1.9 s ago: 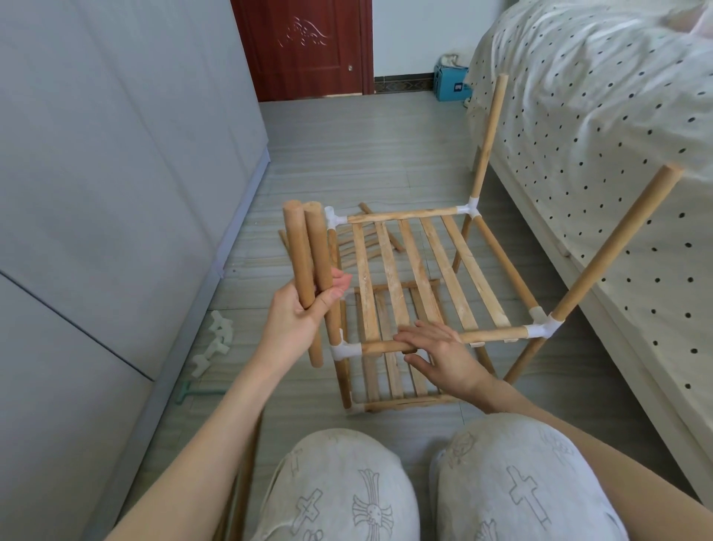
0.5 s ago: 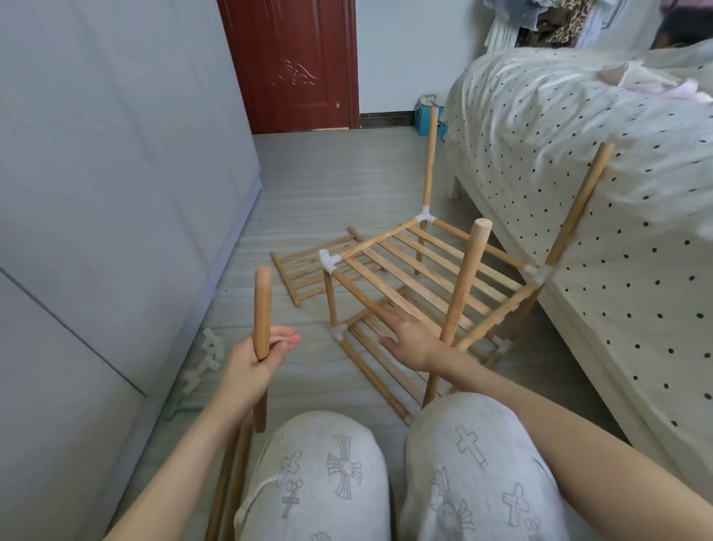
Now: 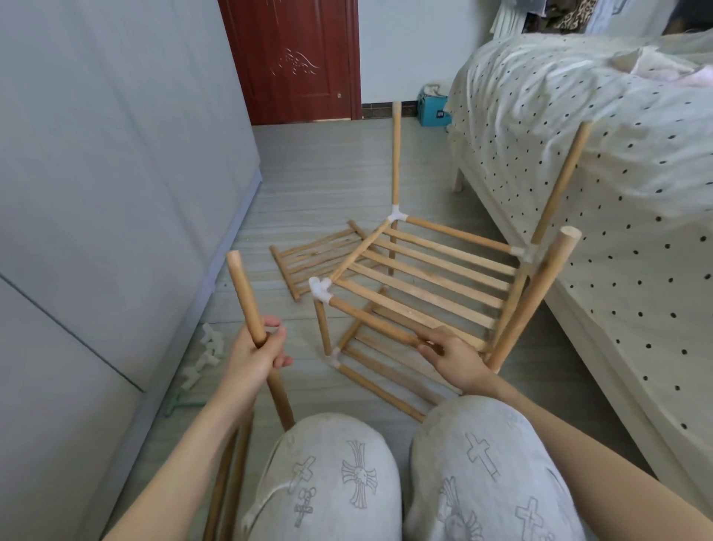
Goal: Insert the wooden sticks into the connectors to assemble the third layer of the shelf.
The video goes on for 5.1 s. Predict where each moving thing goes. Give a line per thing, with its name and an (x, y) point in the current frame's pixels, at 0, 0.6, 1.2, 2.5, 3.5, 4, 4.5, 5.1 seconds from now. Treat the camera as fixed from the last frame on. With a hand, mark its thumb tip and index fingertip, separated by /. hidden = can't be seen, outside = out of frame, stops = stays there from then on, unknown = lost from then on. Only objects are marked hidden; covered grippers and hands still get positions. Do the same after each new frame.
wooden shelf frame with white connectors: (421, 290) (417, 300) (415, 301) (423, 292) (401, 302) stops
round wooden stick: (260, 338) (255, 262) (292, 269) (317, 271) stops
white plastic three-way connector: (189, 377) (189, 377) (189, 377) (189, 377) (189, 377) (189, 377) (191, 377) (213, 362)
left hand: (280, 328)/(281, 324) (275, 265)/(274, 262) (311, 264)/(306, 284) (328, 264)/(325, 295) (284, 305)/(279, 293) (226, 393)/(223, 384) (196, 380)/(191, 370) (210, 351)/(208, 351)
right hand: (418, 344)/(413, 329) (426, 356)/(427, 360) (424, 354)/(429, 348) (378, 348)/(366, 331) (322, 354)/(329, 336) (256, 379)/(261, 363) (278, 419)/(280, 392) (257, 379)/(265, 389)

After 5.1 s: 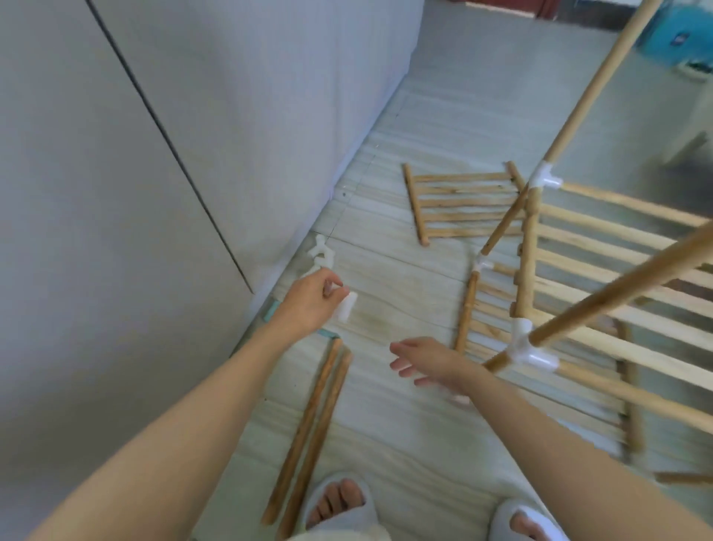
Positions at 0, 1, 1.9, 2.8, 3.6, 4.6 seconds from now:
white plastic three-way connector: (343, 301) outside outside outside outside outside
left hand: (344, 287)/(340, 286) outside outside outside outside (476, 299)/(452, 266)
right hand: (390, 344)/(390, 353) outside unknown

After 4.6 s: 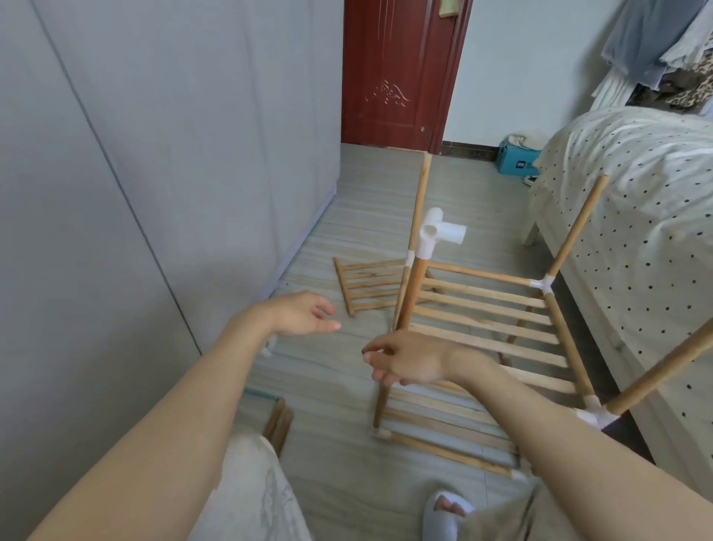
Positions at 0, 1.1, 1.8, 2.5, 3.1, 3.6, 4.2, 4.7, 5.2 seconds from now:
slatted wooden panel: (373, 286) (375, 281) (360, 278) (292, 186) outside (481, 91) (540, 201) (540, 232) (534, 226)
left hand: (340, 326)/(333, 312) (304, 384)/(296, 355) (300, 384)/(296, 354) (272, 275)/(279, 262) outside (440, 84)/(449, 83) (477, 139)/(473, 153) (432, 199)/(445, 221) (421, 211)/(443, 233)
right hand: (362, 353)/(359, 355) (340, 315)/(351, 301) (321, 287)/(328, 281) (291, 197)/(293, 205) (345, 31)/(350, 9) (484, 101)/(480, 104) (491, 212)/(477, 192) (476, 217)/(470, 202) (464, 217)/(459, 201)

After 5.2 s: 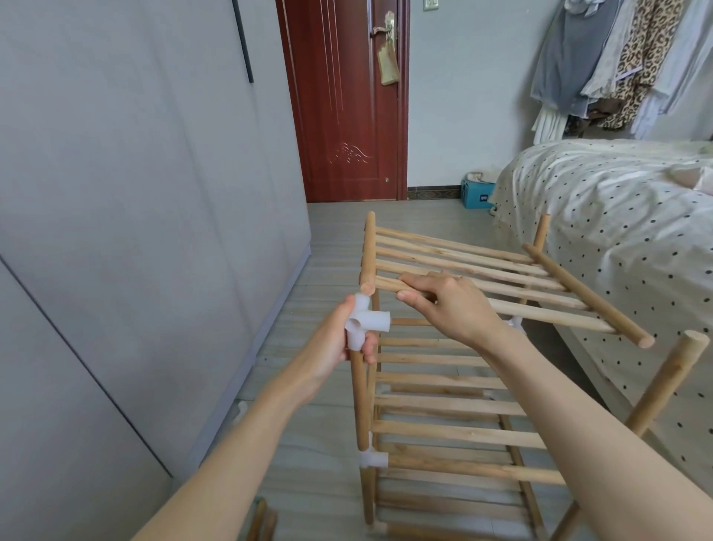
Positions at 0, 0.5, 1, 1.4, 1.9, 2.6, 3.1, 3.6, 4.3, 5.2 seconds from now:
white plastic three-way connector: (363, 321) (364, 322) (372, 327) (379, 333) (378, 333) (368, 331) (365, 330) (367, 329) (371, 330) (371, 321)
slatted wooden panel: (479, 279) (468, 282) (481, 296) (485, 278) (489, 272) (501, 279) (492, 284) (470, 310) (417, 351) (399, 336)
left hand: (350, 293)/(377, 312) (348, 295)/(376, 307) (361, 298)/(376, 317) (384, 287)/(381, 289) (344, 290)/(364, 288) (331, 293)/(344, 289) (348, 297)/(348, 285) (359, 287)/(354, 282) (336, 294)/(345, 284) (335, 294)/(364, 279)
right hand: (398, 289)/(394, 271) (389, 297)/(388, 282) (397, 310)/(396, 290) (399, 309)/(394, 286) (392, 299)/(387, 302) (379, 333)/(390, 297) (379, 330)/(390, 293) (378, 325)/(386, 300) (374, 283)/(345, 307) (395, 277)/(351, 300)

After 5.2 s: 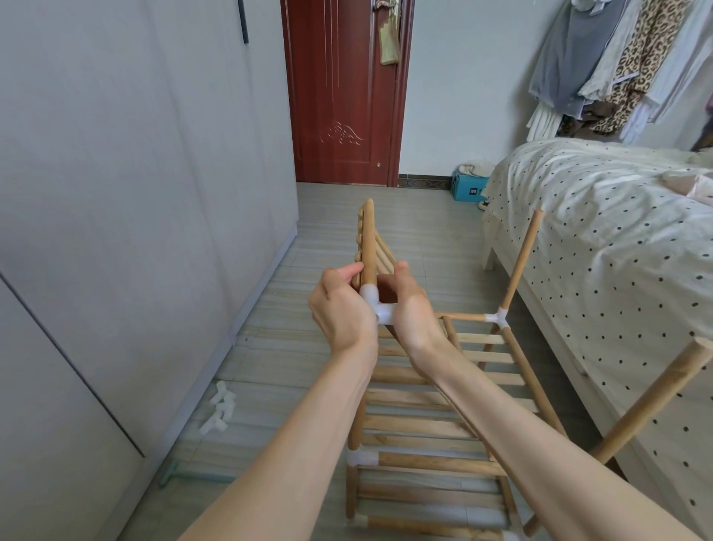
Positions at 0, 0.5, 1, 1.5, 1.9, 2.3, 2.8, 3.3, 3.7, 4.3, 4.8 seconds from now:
wooden shelf frame with white connectors: (440, 399) (440, 399) (440, 399) (440, 399) (438, 406) (421, 403) (405, 392) (407, 370) (400, 375) stops
white plastic three-way connector: (375, 307) (375, 310) (378, 307) (380, 316) (403, 348) (450, 368) (549, 367) (571, 312) (585, 278) stops
slatted wooden panel: (399, 323) (411, 339) (404, 331) (418, 345) (424, 358) (398, 361) (424, 329) (438, 306) (425, 312) (463, 302) (463, 302)
left hand: (335, 276)/(366, 262) (336, 266)/(351, 252) (333, 265)/(348, 268) (341, 269)/(349, 270) (325, 269)/(342, 284) (369, 304)/(387, 287) (411, 314)/(434, 286) (383, 298)/(406, 263) (374, 309)/(406, 262) (205, 430)/(215, 403) (201, 473)/(202, 442)
right hand: (399, 261)/(350, 283) (401, 256)/(347, 282) (398, 267)/(354, 286) (367, 284)/(357, 301) (375, 319)/(362, 317) (403, 337)/(396, 339) (497, 320)/(475, 332) (549, 299)/(572, 243) (444, 339)/(445, 286) (255, 429)/(259, 409) (267, 479)/(266, 451)

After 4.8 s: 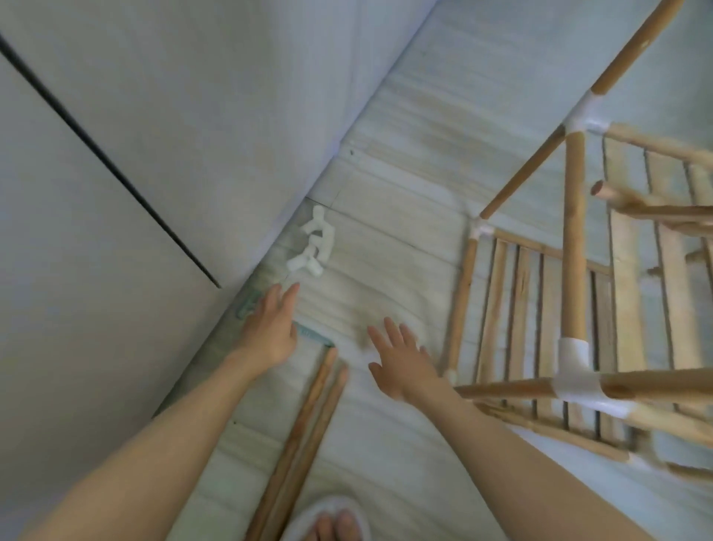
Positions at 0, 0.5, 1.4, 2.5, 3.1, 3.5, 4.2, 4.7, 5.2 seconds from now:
white plastic three-way connector: (305, 262) (321, 300) hidden hidden hidden hidden hidden hidden hidden
left hand: (289, 322)/(291, 282) (313, 311)/(314, 287) unknown
right hand: (371, 359)/(370, 322) (369, 376)/(373, 343) unknown

